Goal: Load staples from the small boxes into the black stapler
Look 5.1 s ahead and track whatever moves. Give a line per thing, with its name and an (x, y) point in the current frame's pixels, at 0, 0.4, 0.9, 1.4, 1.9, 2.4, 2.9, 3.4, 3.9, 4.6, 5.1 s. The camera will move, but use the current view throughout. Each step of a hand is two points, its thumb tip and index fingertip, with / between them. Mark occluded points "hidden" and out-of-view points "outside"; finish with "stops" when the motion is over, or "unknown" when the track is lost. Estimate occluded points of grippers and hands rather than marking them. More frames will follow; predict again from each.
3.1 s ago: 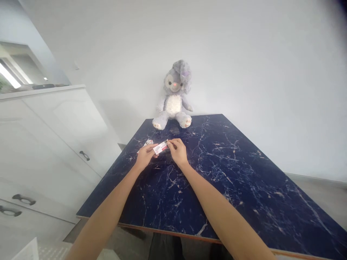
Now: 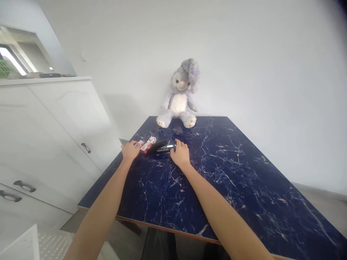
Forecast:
black stapler with orange button: (160, 148) (162, 148) (160, 147) (160, 147) (168, 146) (164, 149) (164, 149) (161, 148) (161, 146) (163, 148) (160, 149)
red and white staple box: (145, 148) hidden hidden hidden hidden (152, 149) (152, 152) (153, 147) (152, 148) (155, 153) (152, 154)
left hand: (139, 143)/(138, 143) (156, 152)/(155, 138) (157, 152)/(153, 137) (157, 151)/(154, 139) (159, 144)/(160, 140) (151, 150)/(151, 144) (147, 147)/(150, 146) (153, 151)/(152, 148) (154, 150)/(152, 146) (149, 149)/(149, 145) (153, 146)/(152, 139)
right hand: (175, 148)/(176, 140) (171, 151)/(174, 140) (167, 156)/(167, 141) (166, 156)/(169, 140) (170, 151)/(177, 136) (166, 156)/(167, 139) (164, 159)/(165, 140) (166, 155)/(166, 139) (167, 151)/(167, 139) (168, 154)/(168, 143) (164, 158)/(164, 142)

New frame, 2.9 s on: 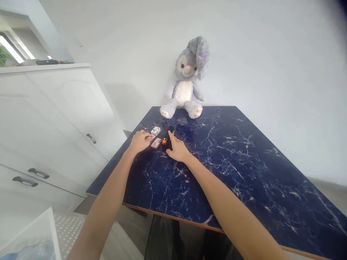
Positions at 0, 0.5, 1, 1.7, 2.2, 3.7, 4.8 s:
black stapler with orange button: (168, 139) (165, 138) (165, 136) (166, 139) (163, 140) (208, 157) (212, 152)
red and white staple box: (156, 143) (156, 138) (156, 139) (159, 143) (156, 145) (193, 159) (187, 150)
red and white staple box: (150, 137) hidden hidden (153, 141) hidden hidden (177, 151)
small white box with black print: (156, 131) (156, 131) (156, 131) (156, 131) (155, 131) (199, 148) (200, 145)
left hand: (151, 138)/(153, 137) (156, 142)/(155, 139) (158, 140)/(156, 136) (153, 140)/(153, 135) (157, 137)/(156, 130) (195, 152)/(200, 144) (182, 161)/(181, 147)
right hand: (169, 150)/(169, 131) (171, 146)/(171, 129) (172, 142)/(172, 130) (172, 145)/(172, 133) (169, 148)/(168, 133) (209, 155)/(205, 149) (208, 157)/(211, 151)

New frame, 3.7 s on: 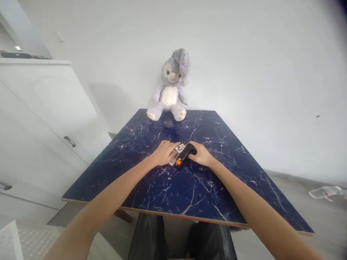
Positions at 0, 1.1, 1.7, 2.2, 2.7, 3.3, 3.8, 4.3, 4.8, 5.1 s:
black stapler with orange button: (184, 155) (188, 151) (188, 147) stops
red and white staple box: hidden hidden (158, 146) (156, 147) (154, 149) (157, 139) (167, 147) (173, 150) stops
red and white staple box: (174, 159) (178, 144) stops
red and white staple box: hidden (161, 152) (171, 149) (180, 146) (171, 167) (168, 166) (164, 160) (159, 154) stops
left hand: (175, 152)/(180, 145) (164, 161)/(164, 149) (167, 154)/(179, 139) (161, 146)/(169, 140) (158, 148)/(152, 145) (160, 142)/(159, 135) (167, 152)/(172, 143) (165, 149)/(171, 145) (166, 145)/(169, 145) (165, 144)/(168, 144)
right hand: (188, 155)/(184, 149) (187, 156)/(190, 151) (182, 154)/(177, 143) (183, 153)/(181, 145) (174, 175)/(174, 167) (170, 180)/(165, 178) (177, 157)/(175, 144) (179, 155)/(178, 146) stops

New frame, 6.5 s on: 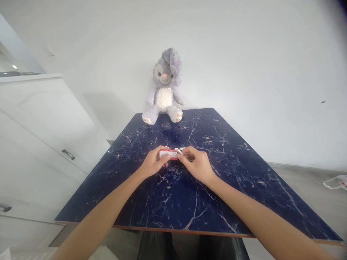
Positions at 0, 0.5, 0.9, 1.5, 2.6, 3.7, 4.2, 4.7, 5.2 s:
red and white staple box: (169, 155) (167, 156) (171, 174) stops
left hand: (170, 156)/(170, 152) (169, 156)/(169, 150) (172, 160)/(170, 163) (171, 159)/(172, 158) (170, 160)/(171, 154) (167, 160)/(166, 156) stops
right hand: (180, 155)/(182, 156) (188, 146)/(191, 151) (203, 135)/(203, 145) (195, 141)/(202, 150) (200, 142)/(197, 141) (206, 146)/(202, 145) (202, 147)/(199, 145) (192, 157)/(190, 154) (195, 158)/(195, 155)

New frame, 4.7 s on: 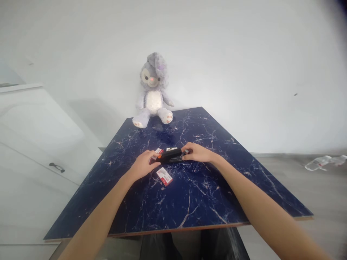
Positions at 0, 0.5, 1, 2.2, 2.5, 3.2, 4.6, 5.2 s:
right hand: (182, 157)/(180, 154) (186, 158)/(185, 155) (190, 154)/(190, 152) (183, 155)/(181, 153) (183, 156)/(181, 154) (183, 157)/(181, 156) (184, 151)/(183, 154) (182, 152)/(181, 154)

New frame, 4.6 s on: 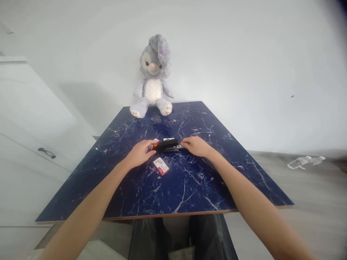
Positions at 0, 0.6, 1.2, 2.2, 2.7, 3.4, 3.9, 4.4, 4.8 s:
right hand: (182, 143)/(181, 147) (180, 144)/(178, 146) (180, 142)/(181, 146) (182, 152)/(179, 140) (191, 147)/(187, 147) (191, 141)/(187, 138) (190, 145)/(184, 139) (181, 149)/(177, 139) (179, 151)/(178, 129)

